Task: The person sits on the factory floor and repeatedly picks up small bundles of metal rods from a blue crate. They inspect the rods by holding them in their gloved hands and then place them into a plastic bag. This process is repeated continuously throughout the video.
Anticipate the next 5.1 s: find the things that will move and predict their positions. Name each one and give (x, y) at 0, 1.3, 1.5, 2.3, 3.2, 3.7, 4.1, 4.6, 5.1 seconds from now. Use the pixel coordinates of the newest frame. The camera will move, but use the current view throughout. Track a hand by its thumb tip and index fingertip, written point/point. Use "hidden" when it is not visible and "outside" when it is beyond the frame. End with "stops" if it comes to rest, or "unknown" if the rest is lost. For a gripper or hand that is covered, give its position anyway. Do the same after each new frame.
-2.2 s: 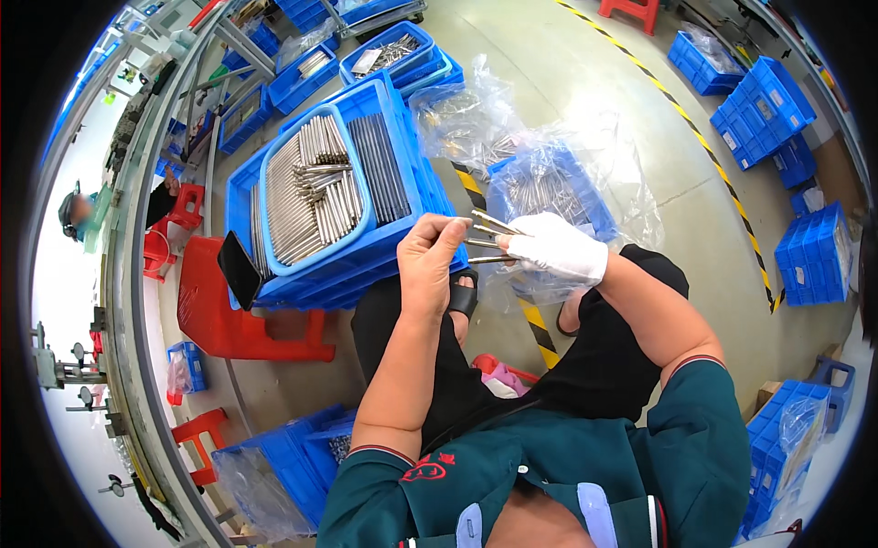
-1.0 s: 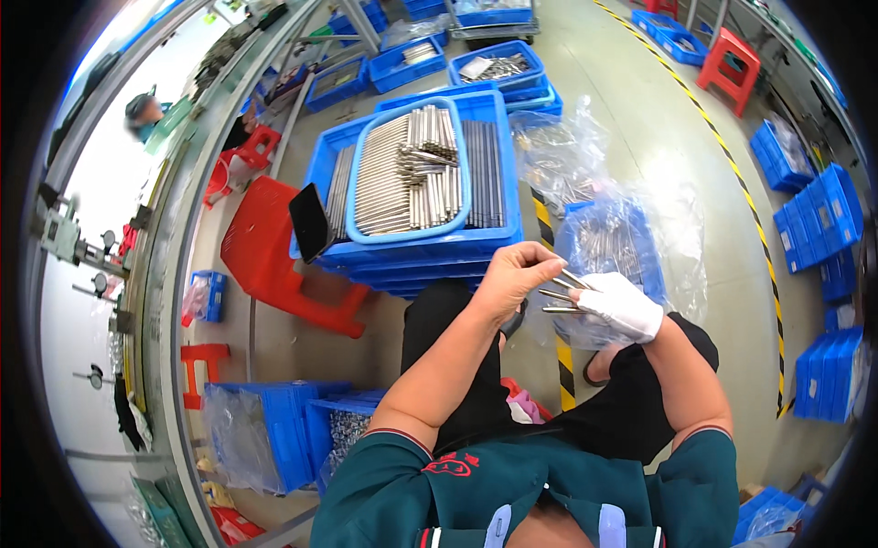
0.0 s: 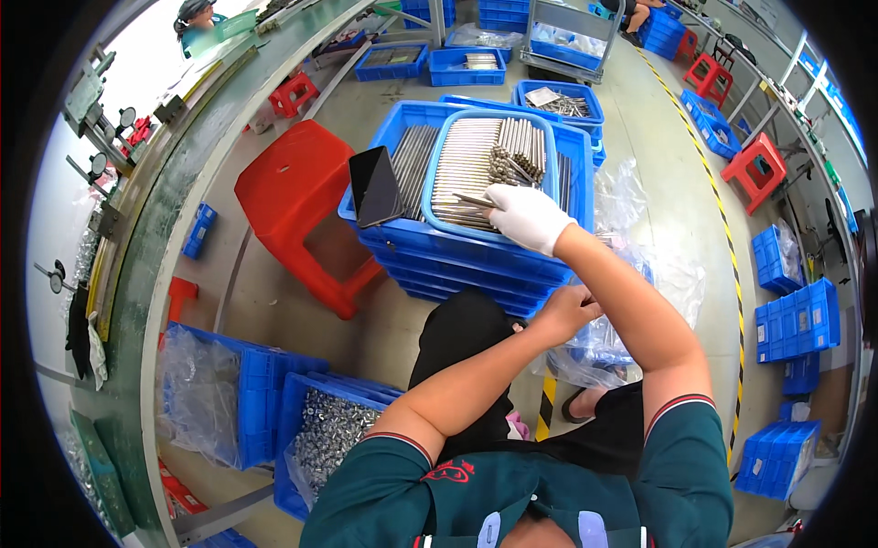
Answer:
bundle of metal rods: (480, 201) (494, 211) (494, 214) hidden hidden hidden hidden hidden hidden
left hand: (603, 308)/(593, 308) (606, 318)/(603, 307) (607, 318)/(601, 311) (607, 327)/(601, 329) (603, 330)/(597, 333) (606, 331)/(600, 332) stops
right hand: (490, 214)/(495, 210) (496, 220)/(498, 214) (496, 222)/(497, 213) (645, 340)/(646, 344) (617, 311)/(618, 314) (606, 319)/(607, 324) (607, 327)/(609, 330) (606, 336)/(606, 338) (588, 343)/(588, 342)

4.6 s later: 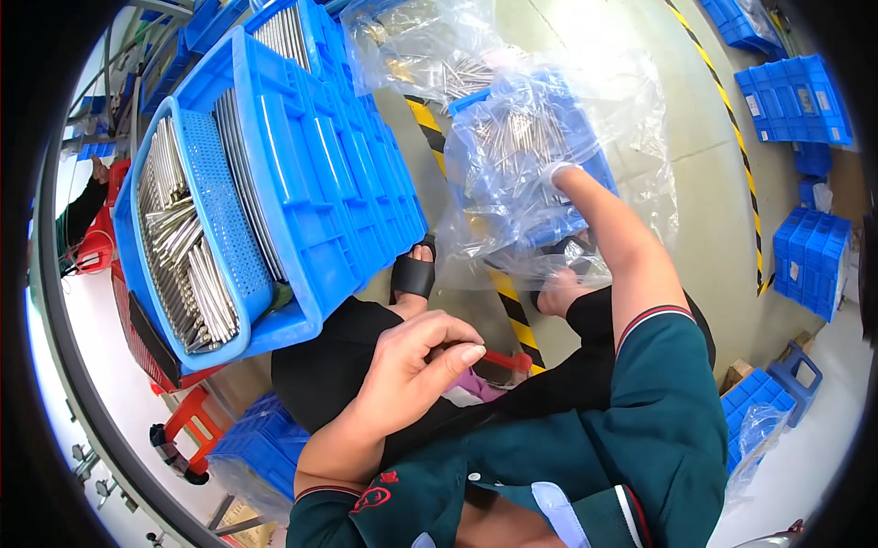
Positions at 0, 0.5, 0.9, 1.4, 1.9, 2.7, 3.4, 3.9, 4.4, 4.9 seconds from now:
bundle of metal rods: hidden hidden hidden (542, 227) (443, 321) (429, 295) (446, 300) (436, 314) (446, 308) (443, 310)
left hand: (477, 351)/(474, 344) (468, 354)/(463, 347) (456, 352)/(454, 345) (412, 333)/(424, 327) (374, 308)/(403, 314) (372, 304)/(391, 305) (371, 303)/(390, 306) (399, 310)/(402, 321) (398, 308)/(413, 307) (408, 311)/(420, 309)
right hand: (549, 182)/(552, 181) (529, 200)/(530, 195) (540, 193)/(541, 193) (556, 242)/(557, 247) (462, 344)/(464, 344) (444, 317)/(461, 306) (462, 328)/(478, 304) (456, 342)/(472, 317) (459, 334)/(477, 310) (457, 334)/(473, 311)

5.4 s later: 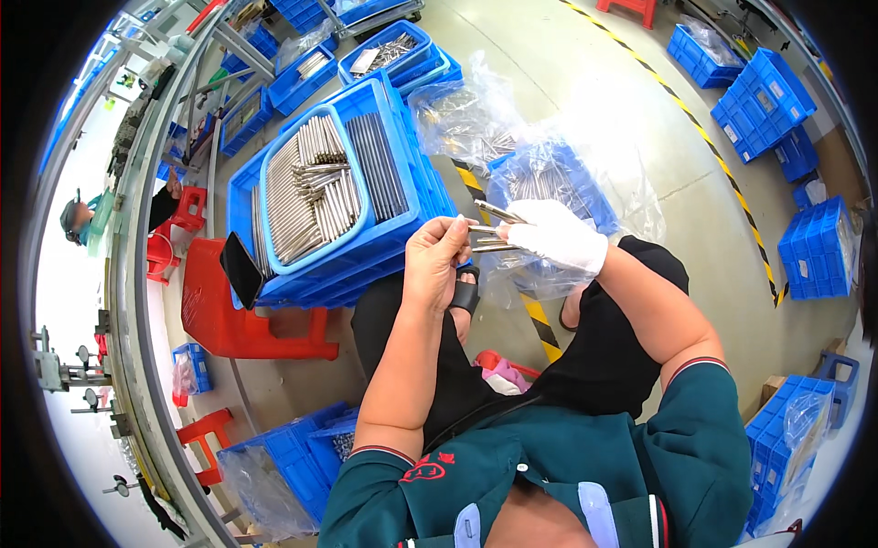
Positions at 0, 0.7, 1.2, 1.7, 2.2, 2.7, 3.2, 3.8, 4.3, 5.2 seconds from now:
bundle of metal rods: (495, 229) (492, 231) (488, 244) (489, 249) (493, 257) (491, 258) (492, 257) (501, 238) (500, 275) (494, 233)
left hand: (461, 218)/(470, 226) (467, 226)/(471, 227) (464, 226)/(469, 229) (472, 233)/(472, 236) (467, 234)/(469, 235) (464, 232)/(470, 238) (465, 233)/(477, 230) (446, 217)/(456, 219) (507, 228)/(514, 243) (482, 216)/(497, 221)
right hand: (504, 234)/(514, 236) (497, 236)/(508, 243) (493, 244)/(507, 254) (492, 246)/(510, 252) (493, 256)/(511, 263) (495, 255)/(515, 261) (495, 253)/(513, 262) (504, 237)/(517, 250) (484, 297)/(488, 292) (490, 199)/(488, 208)

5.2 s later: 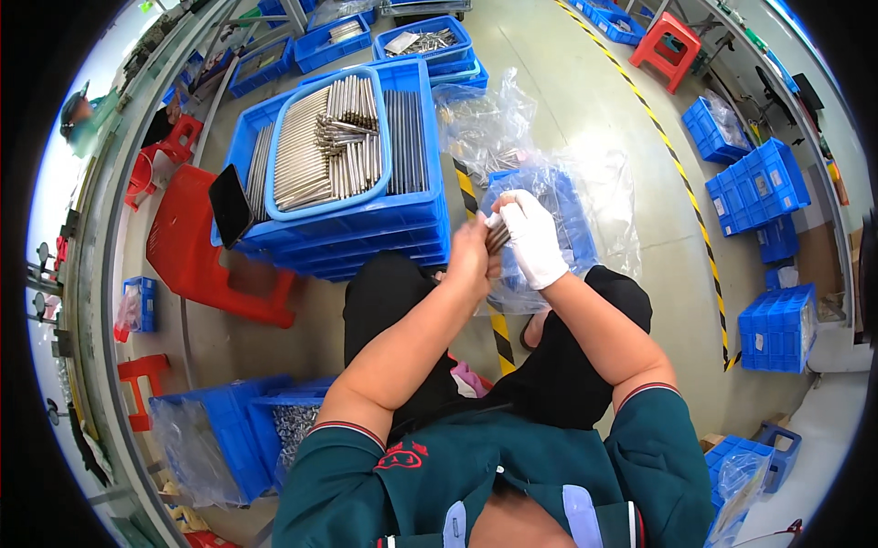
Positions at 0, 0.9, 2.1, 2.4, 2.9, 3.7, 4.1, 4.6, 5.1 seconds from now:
bundle of metal rods: (498, 236) (489, 233) (512, 217) (514, 214) (512, 215) (503, 230) stops
left hand: (487, 218)/(501, 226) (465, 192)/(470, 205) (481, 217)/(488, 222) (476, 216)/(487, 218) (485, 220)/(490, 221) (483, 225)/(481, 226) (476, 219)/(479, 225) (473, 222)/(473, 221) (475, 218)/(481, 221)
right hand: (507, 202)/(501, 210) (499, 240)/(495, 249) (513, 228)/(518, 229) (515, 226)/(517, 227) (513, 225)/(514, 227) (507, 239)/(519, 240) stops

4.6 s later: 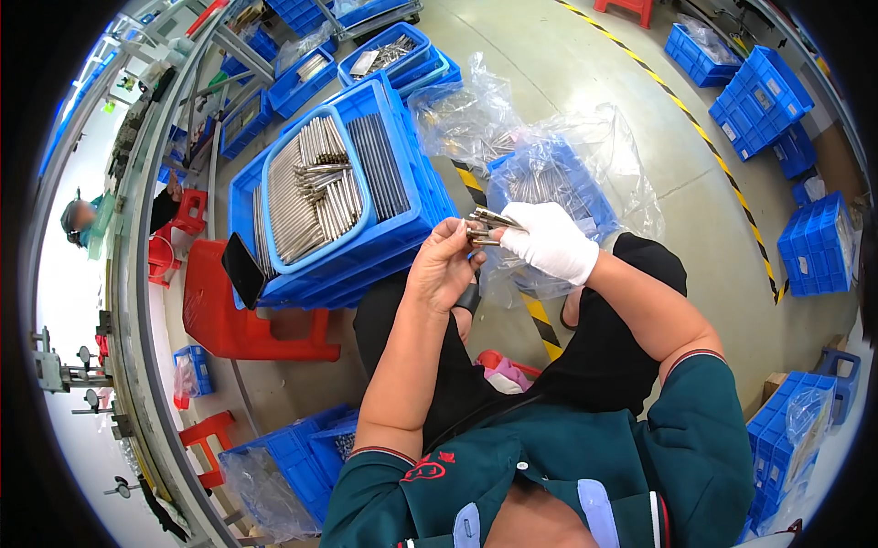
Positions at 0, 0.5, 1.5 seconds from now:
right hand: (501, 235)/(508, 230) (498, 232)/(508, 230) (497, 247)/(506, 251)

